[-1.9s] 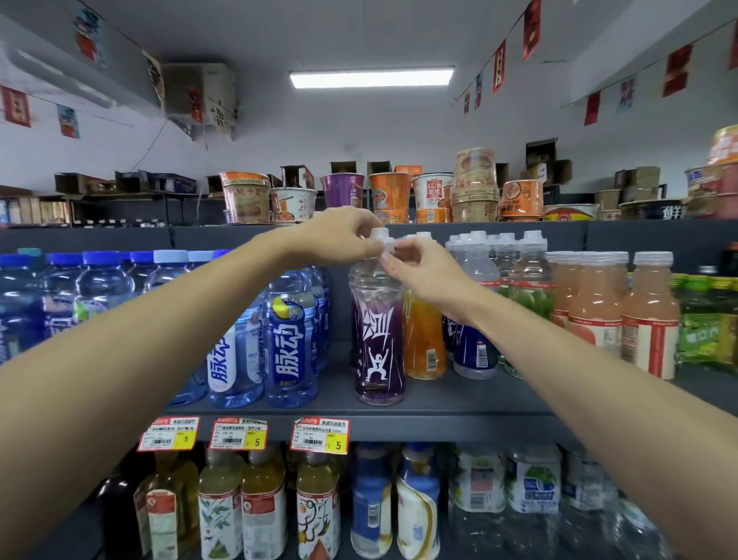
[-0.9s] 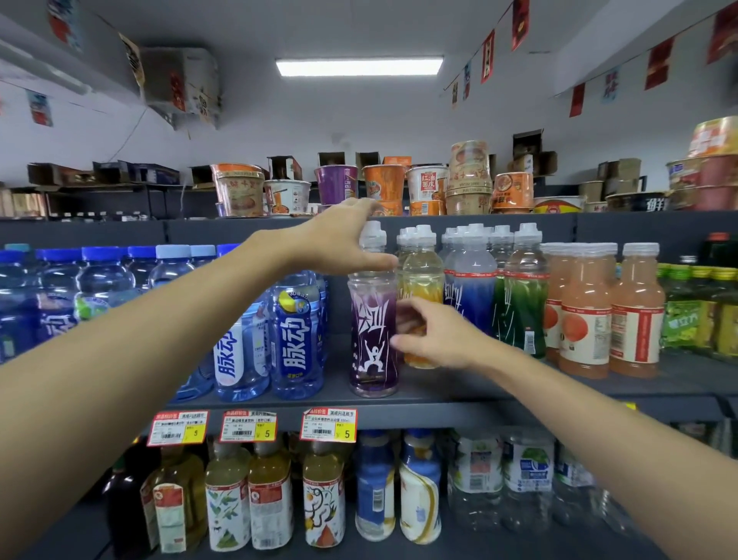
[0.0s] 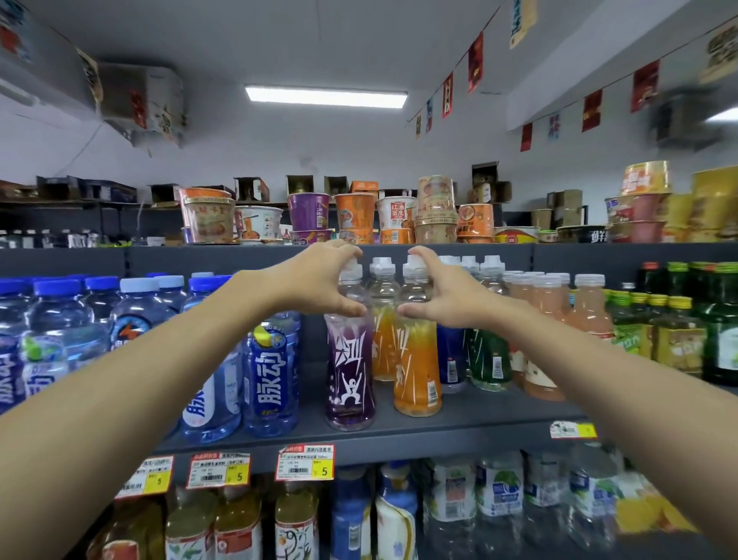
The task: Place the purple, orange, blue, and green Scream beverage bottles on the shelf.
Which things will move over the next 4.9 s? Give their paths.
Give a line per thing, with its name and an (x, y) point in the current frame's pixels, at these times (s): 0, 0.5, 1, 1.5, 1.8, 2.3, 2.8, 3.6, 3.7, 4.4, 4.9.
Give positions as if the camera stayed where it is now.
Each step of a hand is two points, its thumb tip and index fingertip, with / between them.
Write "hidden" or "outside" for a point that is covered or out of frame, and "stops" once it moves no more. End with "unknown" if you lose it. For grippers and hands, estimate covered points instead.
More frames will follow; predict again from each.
orange Scream bottle: (416, 344) (500, 340) (510, 337) (505, 337) (502, 338) (493, 342) (489, 342) (481, 342) (481, 341) (411, 346) (408, 347)
orange Scream bottle: (384, 326) (384, 326) (388, 328) (386, 328) (390, 331) (400, 339) stops
left hand: (369, 309)/(362, 249) (418, 249)/(409, 220) (412, 322)/(405, 254) (412, 316)/(392, 266) (416, 307)/(399, 261) (421, 316)/(407, 267) (407, 315)/(404, 269) (401, 318)/(400, 265) (404, 301)/(406, 245) (395, 255)/(401, 235) (414, 289)/(410, 244)
right hand: (398, 310)/(407, 249) (458, 312)/(453, 251) (463, 312)/(460, 250) (464, 313)/(460, 250) (463, 312)/(461, 249) (463, 311)/(460, 250) (463, 310)/(461, 249) (464, 312)/(459, 249) (466, 312)/(458, 248) (418, 315)/(396, 251) (415, 313)/(407, 254)

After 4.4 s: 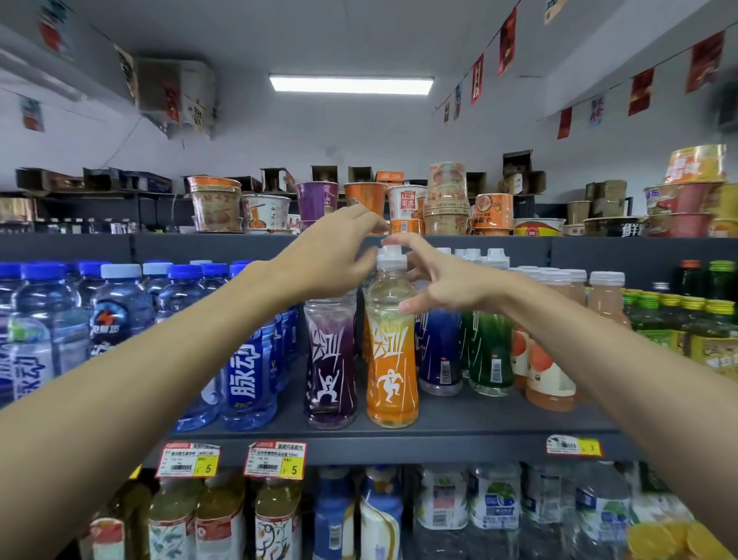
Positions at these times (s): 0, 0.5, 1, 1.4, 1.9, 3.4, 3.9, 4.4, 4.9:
blue Scream bottle: (439, 331) (439, 331) (439, 331) (439, 331) (445, 330) (554, 341) (577, 343) (581, 345) (583, 345)
blue Scream bottle: hidden hidden hidden hidden hidden (456, 320) (440, 323) (453, 328) (452, 328)
left hand: (376, 245)/(387, 224) (396, 283)/(397, 234) (395, 285)/(390, 238) (405, 274)/(395, 230) (428, 330)/(412, 237) (483, 253)/(477, 228) (458, 289)/(434, 257) (464, 289)/(447, 277) (456, 311)/(438, 263)
right hand: (401, 311)/(382, 241) (400, 309)/(396, 245) (408, 311)/(400, 263) (436, 253)/(444, 222) (416, 297)/(430, 245) (495, 304)/(499, 239) (505, 306)/(508, 241) stops

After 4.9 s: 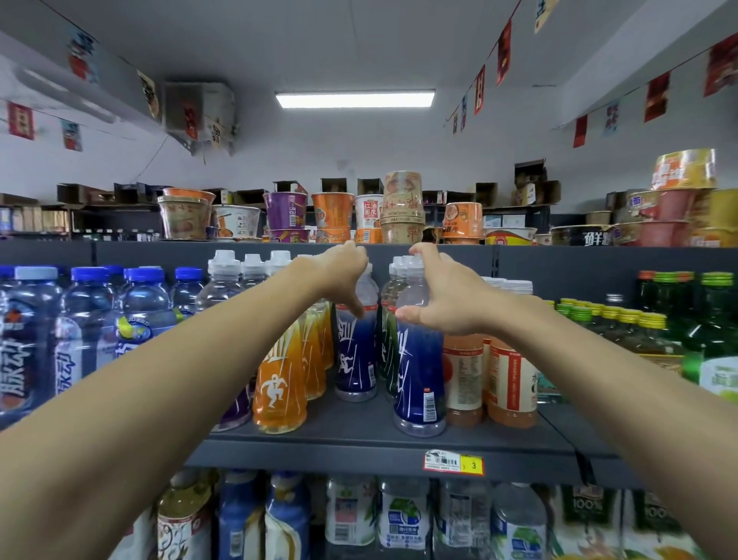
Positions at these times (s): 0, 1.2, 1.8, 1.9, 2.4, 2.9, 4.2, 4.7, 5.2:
blue Scream bottle: (420, 352) (420, 353) (387, 350) (370, 349) (342, 348) (340, 349) stops
green Scream bottle: (391, 334) (391, 334) (391, 334) (391, 334) (391, 334) (391, 334) (404, 337) (401, 343) (437, 357)
left hand: (368, 318)/(358, 270) (362, 325)/(365, 252) (344, 251)/(344, 225) (335, 250)/(338, 229) (345, 279)/(351, 244) (342, 280)/(349, 243) (357, 327)/(354, 242) (366, 307)/(358, 247) (404, 253)/(411, 248)
right hand: (394, 313)/(407, 247) (393, 312)/(408, 246) (366, 310)/(383, 241) (351, 310)/(370, 243) (332, 333)/(359, 274) (334, 341)/(356, 295) (384, 296)/(409, 240) (376, 302)/(401, 251) (426, 314)/(426, 251)

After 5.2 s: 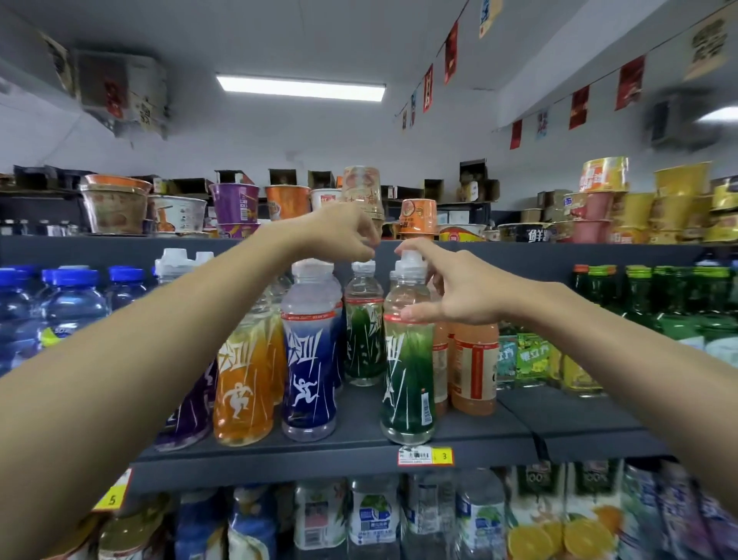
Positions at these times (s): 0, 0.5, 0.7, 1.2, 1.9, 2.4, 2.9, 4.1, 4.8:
green Scream bottle: (408, 354) (413, 355) (414, 354) (412, 355) (414, 353) (412, 354) (385, 350) (370, 349) (372, 352)
pink C100 bottle: (439, 352) (439, 352) (439, 352) (439, 352) (439, 352) (439, 352) (439, 352) (439, 352) (424, 352)
left hand: (372, 251)/(378, 246) (367, 284)/(370, 254) (362, 272)/(374, 259) (371, 267)/(373, 267) (384, 287)/(381, 257) (380, 287)/(376, 259) (365, 205)/(373, 208) (385, 273)/(386, 239) (391, 273)/(384, 248)
right hand: (398, 313)/(395, 249) (404, 313)/(399, 250) (403, 311)/(398, 248) (402, 311)/(398, 248) (406, 311)/(402, 247) (405, 312)/(400, 247) (380, 313)/(375, 248) (410, 306)/(403, 269) (410, 303)/(410, 270)

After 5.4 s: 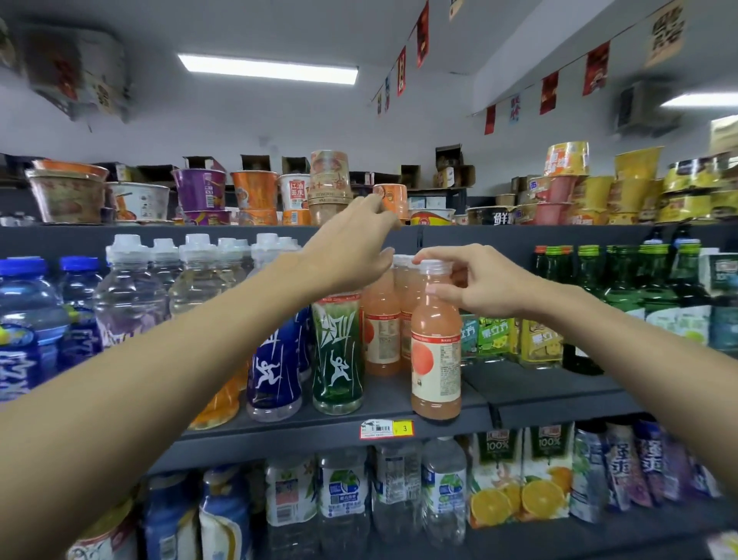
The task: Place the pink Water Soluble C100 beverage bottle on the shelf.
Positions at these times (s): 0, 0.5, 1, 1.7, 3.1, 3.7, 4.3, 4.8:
pink C100 bottle: (436, 343) (451, 342) (451, 341) (450, 342) (449, 342) (428, 341) (403, 336) (391, 337)
pink C100 bottle: (382, 320) (395, 319) (383, 319) (381, 321) (367, 320) stops
left hand: (397, 244)/(399, 216) (377, 279)/(395, 281) (374, 280)/(385, 256) (406, 279)/(377, 253) (393, 311)/(390, 270) (382, 228)/(394, 207) (376, 254)/(389, 238) (387, 262)/(394, 245)
right hand: (426, 288)/(411, 258) (446, 290)/(427, 257) (445, 289)/(425, 254) (446, 289)/(426, 254) (445, 289)/(427, 255) (426, 289)/(410, 256) (397, 286)/(393, 255) (383, 288)/(394, 251)

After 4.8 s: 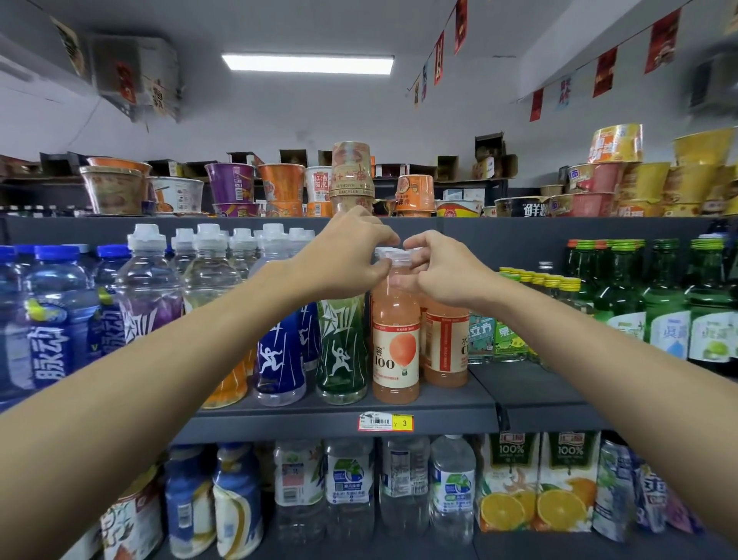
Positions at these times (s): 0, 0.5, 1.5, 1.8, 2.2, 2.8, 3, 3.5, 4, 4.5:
pink C100 bottle: (445, 323) (445, 323) (449, 322) (490, 325) (510, 326) stops
left hand: (390, 254)/(399, 236) (407, 265)/(409, 245) (413, 257)/(406, 244) (458, 234)/(456, 225) (462, 261)/(441, 247) (449, 262)/(438, 248) (441, 257)/(439, 251) (454, 294)/(446, 261) (448, 293)/(445, 260) (444, 290)/(446, 262)
right hand: (387, 280)/(402, 243) (402, 283)/(404, 254) (434, 279)/(441, 247) (474, 280)/(475, 244) (491, 282)/(493, 243) stops

